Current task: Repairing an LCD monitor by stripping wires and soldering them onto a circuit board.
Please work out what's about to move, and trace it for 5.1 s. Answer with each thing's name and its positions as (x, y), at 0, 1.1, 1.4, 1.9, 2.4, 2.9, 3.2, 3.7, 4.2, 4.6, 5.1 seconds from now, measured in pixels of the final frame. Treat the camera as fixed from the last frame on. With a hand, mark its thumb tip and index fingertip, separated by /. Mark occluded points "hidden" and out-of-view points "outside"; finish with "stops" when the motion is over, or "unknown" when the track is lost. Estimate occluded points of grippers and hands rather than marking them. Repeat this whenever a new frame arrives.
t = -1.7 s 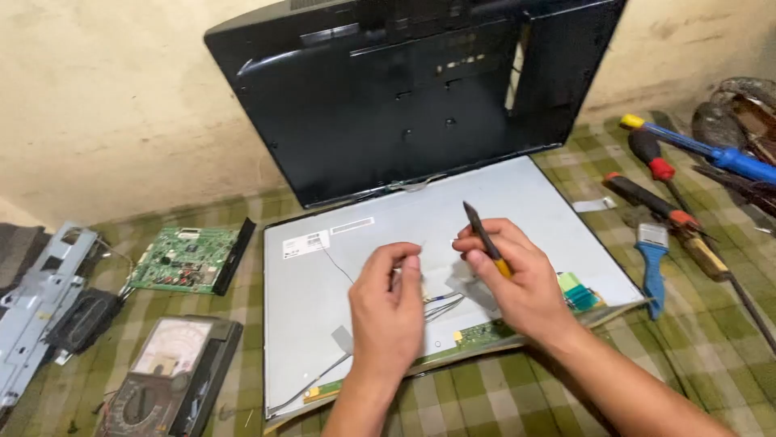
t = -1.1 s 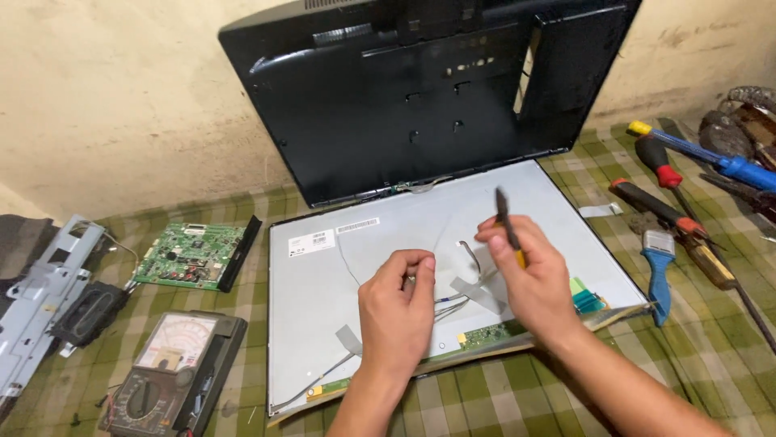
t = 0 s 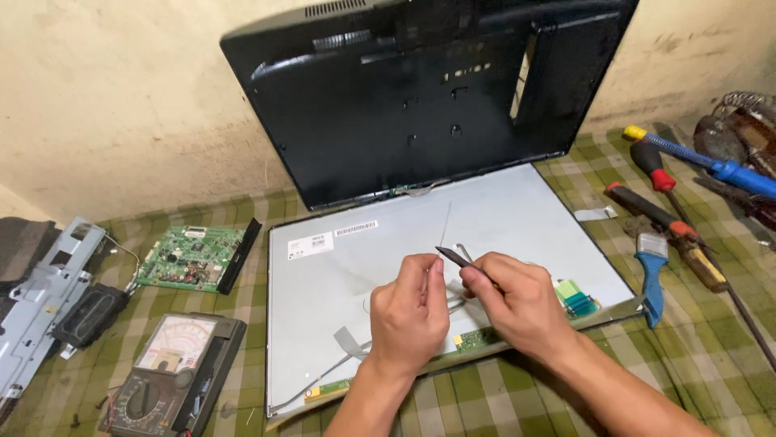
yellow-handled wire cutters: (467, 266) (609, 222) stops
left hand: (435, 267)/(437, 269) (441, 275)/(443, 274) (442, 276)/(444, 274) (429, 273)/(429, 272) (426, 272)/(428, 274) (437, 275)/(441, 273) (435, 274)/(437, 275) (453, 281)/(443, 276) (439, 287)/(445, 289) stops
right hand: (469, 273)/(476, 290) (501, 236)/(482, 230) (484, 243)/(475, 245) (471, 264)/(468, 265) (466, 276)/(454, 262) (468, 273)/(449, 250) (476, 265)/(466, 242) (461, 276)/(454, 271) (469, 284)/(453, 288) (477, 278)/(459, 285) (478, 271)/(460, 278)

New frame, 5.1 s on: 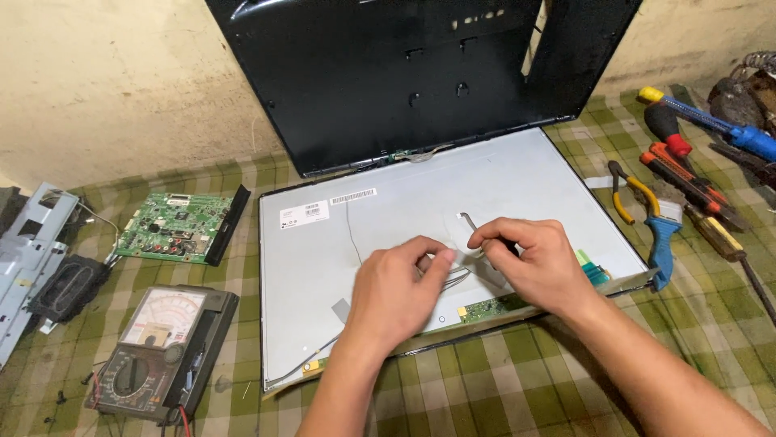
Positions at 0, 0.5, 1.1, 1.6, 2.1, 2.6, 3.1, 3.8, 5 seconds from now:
long thin grey wire: (359, 259) (369, 260) (412, 283) (450, 303) (392, 287) (337, 272) (335, 274) (303, 250) (304, 285)
left hand: (447, 256)/(449, 260) (464, 261)/(461, 252) (459, 274)/(469, 253) (452, 265)/(468, 263) (459, 244)/(482, 266) (441, 252)/(446, 255) (438, 253)/(443, 255) (393, 230)/(398, 232) (439, 253)/(442, 257)
right hand: (489, 238)/(470, 246) (483, 244)/(467, 253) (493, 232)/(476, 233) (494, 230)/(479, 233) (494, 234)/(477, 239) (486, 234)/(469, 235) (471, 251)/(443, 242) (525, 212)/(498, 211) (468, 250)/(452, 248)

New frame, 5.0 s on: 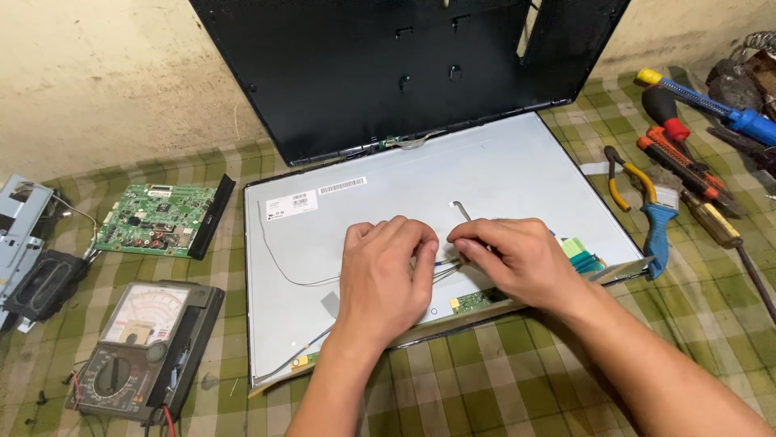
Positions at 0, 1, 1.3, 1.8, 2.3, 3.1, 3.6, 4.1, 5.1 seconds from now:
red solder spool: hidden hidden hidden hidden hidden (494, 263) (505, 272) (535, 269) (518, 280)
silver foil cover flap: (458, 319) (458, 319) (458, 319) (462, 350) (486, 352) (471, 351) stops
left hand: (432, 245)/(435, 250) (436, 237)/(443, 237) (413, 226)/(421, 223) (408, 228)/(412, 229) (387, 236)/(387, 246) (441, 220)/(449, 223) (461, 223)/(471, 227) (498, 227)/(505, 229) (474, 229)/(486, 230)
right hand: (462, 242)/(445, 239) (465, 232)/(453, 233) (460, 241)/(453, 242) (453, 351)/(468, 352) (474, 353)/(490, 361) (509, 287)/(485, 257) (507, 278)/(496, 256) (527, 261)/(513, 286) (518, 277)/(523, 250)

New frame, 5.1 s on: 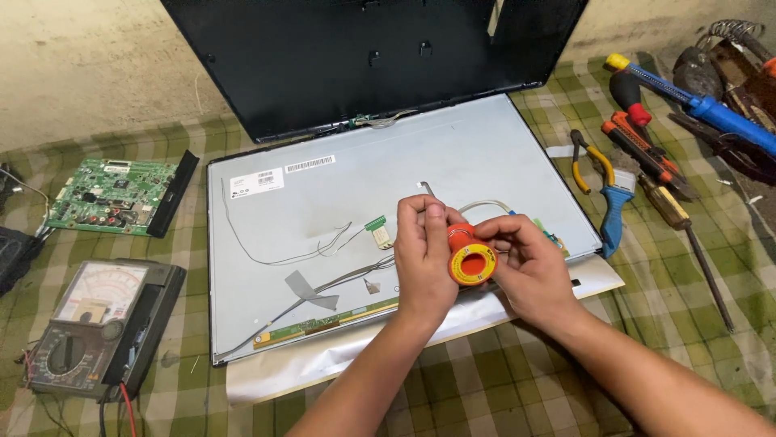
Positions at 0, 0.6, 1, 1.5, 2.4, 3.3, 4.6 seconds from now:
red solder spool: (468, 256) (467, 278) (467, 281) (468, 277) (446, 280) (438, 234) (432, 240)
left hand: (432, 208)/(444, 209) (442, 217)/(453, 219) (434, 218)/(448, 219) (439, 218)/(451, 218) (450, 218)/(444, 222) (432, 210)/(424, 218) (416, 221)/(418, 227)
right hand: (478, 256)/(484, 230) (492, 256)/(472, 251) (471, 274)/(471, 259) (494, 254)/(495, 255) (494, 245)/(492, 242) (470, 255)/(458, 257) (450, 233)/(446, 228)

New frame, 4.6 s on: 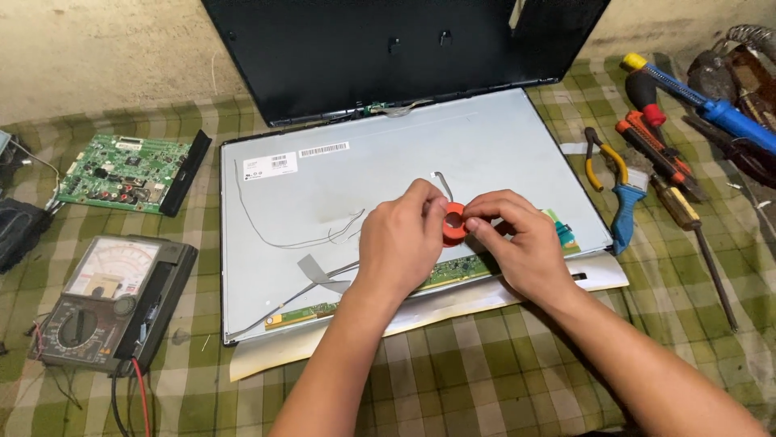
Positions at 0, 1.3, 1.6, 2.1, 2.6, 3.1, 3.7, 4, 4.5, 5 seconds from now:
left hand: (437, 205)/(438, 212) (471, 255)/(474, 252) (450, 240)/(454, 235) (480, 257)/(484, 252) (477, 278)/(483, 273) (481, 280)/(484, 281) (471, 271)/(475, 271) (448, 250)/(449, 248) (447, 297)/(446, 298) (441, 293)/(441, 284)
right hand: (469, 219)/(465, 214) (493, 265)/(485, 253) (506, 242)/(499, 245) (489, 261)/(482, 264) (505, 263)/(488, 239) (498, 259)/(475, 247) (492, 261)/(492, 261) (498, 248)/(496, 251) (758, 99)/(706, 117) outside

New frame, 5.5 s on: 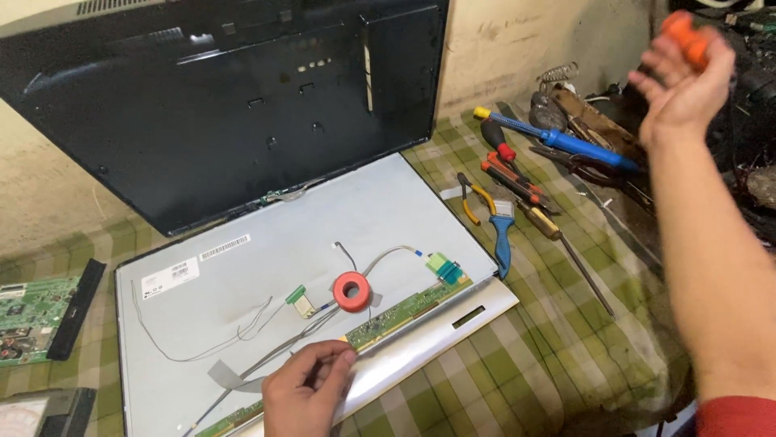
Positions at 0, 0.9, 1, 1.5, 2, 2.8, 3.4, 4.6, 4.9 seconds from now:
orange soldering iron: (683, 34) (503, 205) (486, 225) (479, 269) (480, 274) (472, 278) stops
right hand: (717, 44)/(686, 35) (539, 202)/(519, 200) (514, 212)/(491, 218) (511, 248)/(490, 255) (510, 251)/(493, 258) (502, 256)/(483, 261) stops

